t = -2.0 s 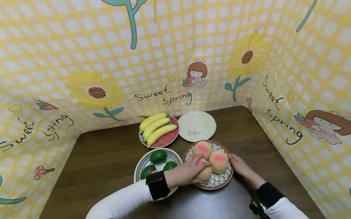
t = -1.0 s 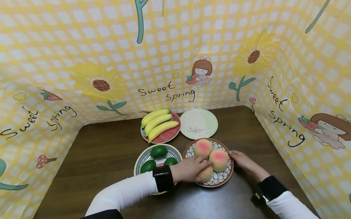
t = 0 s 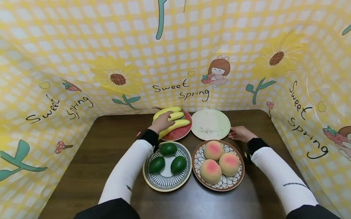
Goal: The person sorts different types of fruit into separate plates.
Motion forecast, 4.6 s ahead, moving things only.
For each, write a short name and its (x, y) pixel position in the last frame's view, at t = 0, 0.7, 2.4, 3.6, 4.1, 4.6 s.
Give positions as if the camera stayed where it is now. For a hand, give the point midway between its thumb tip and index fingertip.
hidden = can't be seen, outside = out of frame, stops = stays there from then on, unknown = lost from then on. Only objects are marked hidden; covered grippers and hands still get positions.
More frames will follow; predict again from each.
yellow banana: (174, 126) (175, 125) (217, 123) (219, 126) stops
left hand: (169, 118) (171, 123) (212, 123) (203, 118) (174, 115) (163, 119)

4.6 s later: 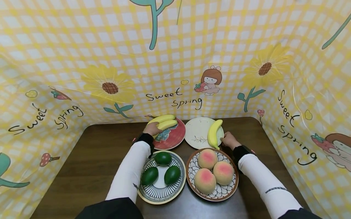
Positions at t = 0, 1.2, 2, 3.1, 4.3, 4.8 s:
yellow banana: (162, 127) (167, 128) (168, 126) (177, 121) (196, 124) (201, 126)
left hand: (156, 127) (161, 131) (160, 129) (171, 123) (189, 125) (193, 127)

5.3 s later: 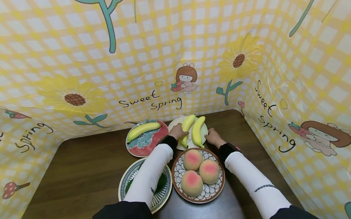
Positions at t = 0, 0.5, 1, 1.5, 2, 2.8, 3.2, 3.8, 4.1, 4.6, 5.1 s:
yellow banana: (142, 129) (142, 129) (142, 129) (142, 129) (142, 129) (142, 129) (144, 128) (145, 129) (148, 131) (148, 132) (156, 127)
left hand: (179, 128) (182, 128) (182, 128) (181, 125) (172, 124) (148, 127) (141, 130) (139, 130) (141, 132) (143, 136) (151, 131)

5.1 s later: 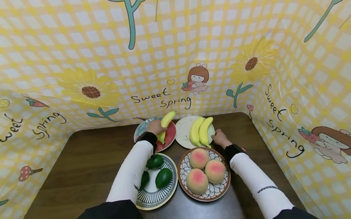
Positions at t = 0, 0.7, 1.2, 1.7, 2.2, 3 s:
yellow banana: (164, 124) (172, 124) (176, 125) (180, 124) (182, 125) (186, 126)
left hand: (159, 128) (167, 126) (171, 127) (175, 126) (177, 125) (181, 128)

